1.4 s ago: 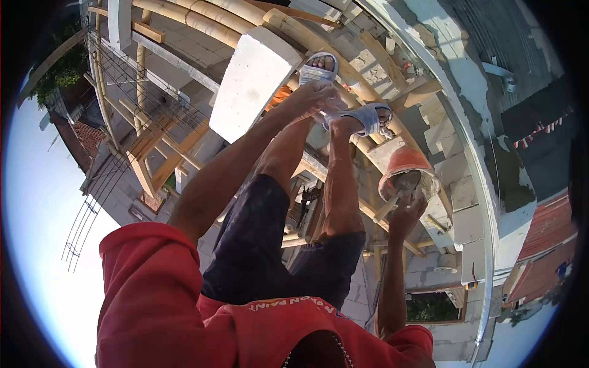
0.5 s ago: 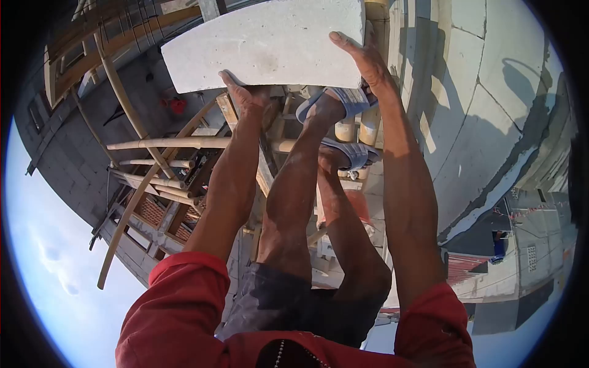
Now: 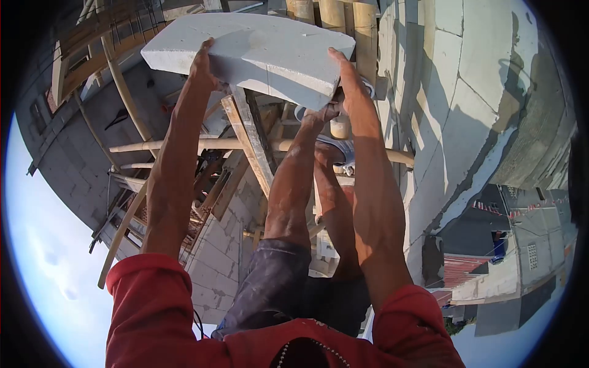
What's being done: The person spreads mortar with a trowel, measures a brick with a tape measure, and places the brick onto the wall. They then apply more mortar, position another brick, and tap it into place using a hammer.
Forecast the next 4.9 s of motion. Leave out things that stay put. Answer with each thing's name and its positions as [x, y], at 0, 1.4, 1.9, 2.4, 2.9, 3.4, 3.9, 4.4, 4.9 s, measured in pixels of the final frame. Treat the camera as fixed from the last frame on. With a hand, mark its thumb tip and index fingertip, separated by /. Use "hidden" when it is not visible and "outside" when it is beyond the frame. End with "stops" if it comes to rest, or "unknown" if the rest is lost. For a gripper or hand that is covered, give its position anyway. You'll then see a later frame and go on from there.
white concrete block: [253, 55] [259, 38] [274, 109] outside [484, 345] [481, 265] [454, 262] [450, 263] hidden
left hand: [212, 37]/[214, 51] [179, 44]/[184, 15] [147, 97]/[158, 40] unknown
right hand: [331, 49]/[329, 60] [271, 46]/[259, 16] [320, 166]/[335, 114] outside [460, 355]/[490, 353] [458, 283]/[489, 280] [445, 274]/[477, 272] [440, 281]/[471, 277] [443, 287]/[469, 278]

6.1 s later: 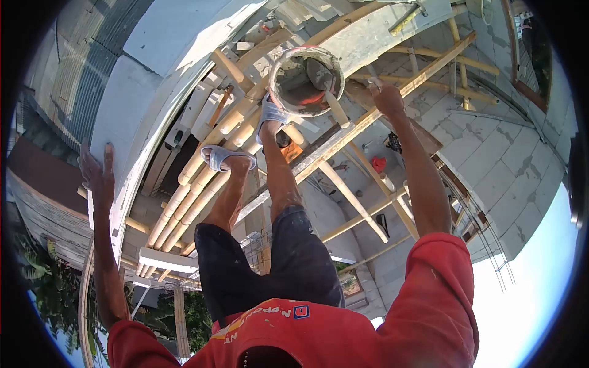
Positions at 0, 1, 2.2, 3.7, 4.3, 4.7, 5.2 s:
white concrete block: [124, 106] [95, 95] [117, 159] [113, 181] stops
yellow-handled claw hammer: [408, 18] [408, 17] [194, 257] [96, 237] [99, 241] [86, 243] [66, 245]
left hand: [107, 149]/[86, 140] [112, 151]/[97, 144] [104, 154]/[79, 153] [101, 211]/[126, 197] [101, 211]/[126, 198] [101, 211]/[127, 197] [104, 204]/[126, 191]
right hand: [371, 84]/[371, 79] [400, 24]/[403, 30] [266, 272]/[281, 263] [81, 241]/[79, 235] [85, 245]/[82, 239] [85, 247]/[81, 240] [83, 245]/[77, 230]

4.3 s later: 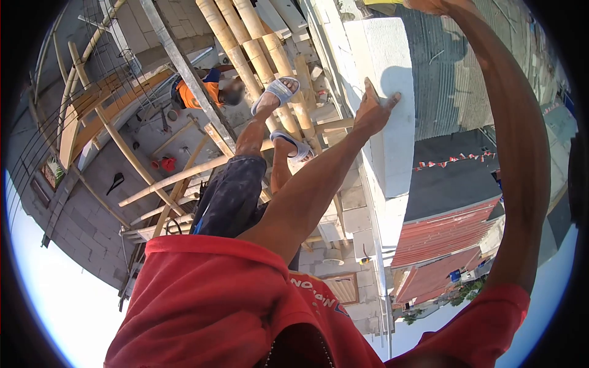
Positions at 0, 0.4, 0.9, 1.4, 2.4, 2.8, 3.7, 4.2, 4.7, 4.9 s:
white concrete block: [387, 101] [386, 102] [387, 100] [389, 101] [389, 149] [388, 148] [393, 154] [397, 160] stops
yellow-handled claw hammer: [387, 3] [425, 45] [463, 111] [410, 103] [387, 206] [380, 196] [388, 197] [381, 193] [384, 197] [385, 196]
left hand: [399, 97]/[363, 81] [399, 98]/[362, 82] [396, 106]/[363, 79] [398, 106]/[366, 82] [399, 122]/[383, 109] [403, 122]/[385, 108] [397, 155]/[417, 118] [399, 162]/[418, 124] [407, 93]/[420, 56] [395, 74]/[401, 35]
right hand: outside outside [432, 129]/[436, 125] [405, 129]/[411, 130] [373, 214]/[374, 214] [362, 207]/[363, 210] [364, 204]/[365, 207] [359, 201]/[361, 202] [367, 205]/[364, 206] [367, 205]/[365, 205]

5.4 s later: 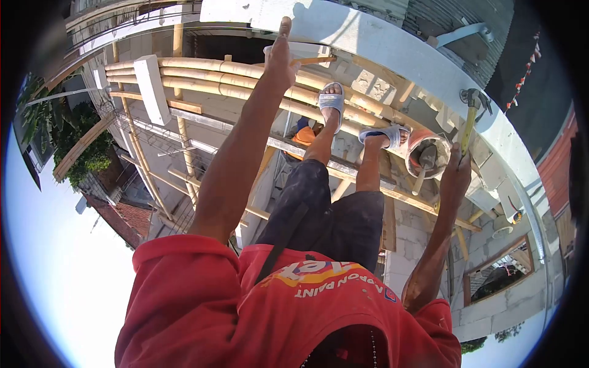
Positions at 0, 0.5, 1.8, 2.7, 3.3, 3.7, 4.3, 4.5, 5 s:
white concrete block: [368, 39] [399, 37] [410, 42] [439, 66] [428, 68] [413, 68] [404, 52] [397, 43] [377, 38]
yellow-handled claw hammer: [470, 121] outside outside [458, 34] [469, 103] [448, 112] [457, 112] [457, 91] [336, 13]
left hand: [288, 21]/[280, 38] [353, 32]/[348, 51] [301, 35]/[323, 33] [326, 44]/[339, 43] [340, 34]/[345, 36] [342, 34]/[341, 34] [350, 29]/[338, 36] [354, 29]/[327, 44] [355, 30]/[338, 40]
right hand: [458, 146]/[457, 152] outside outside [464, 39]/[473, 45] [467, 137]/[474, 133] [439, 146]/[448, 142] [450, 140]/[455, 138] [453, 128]/[454, 129] [362, 40]/[376, 35]

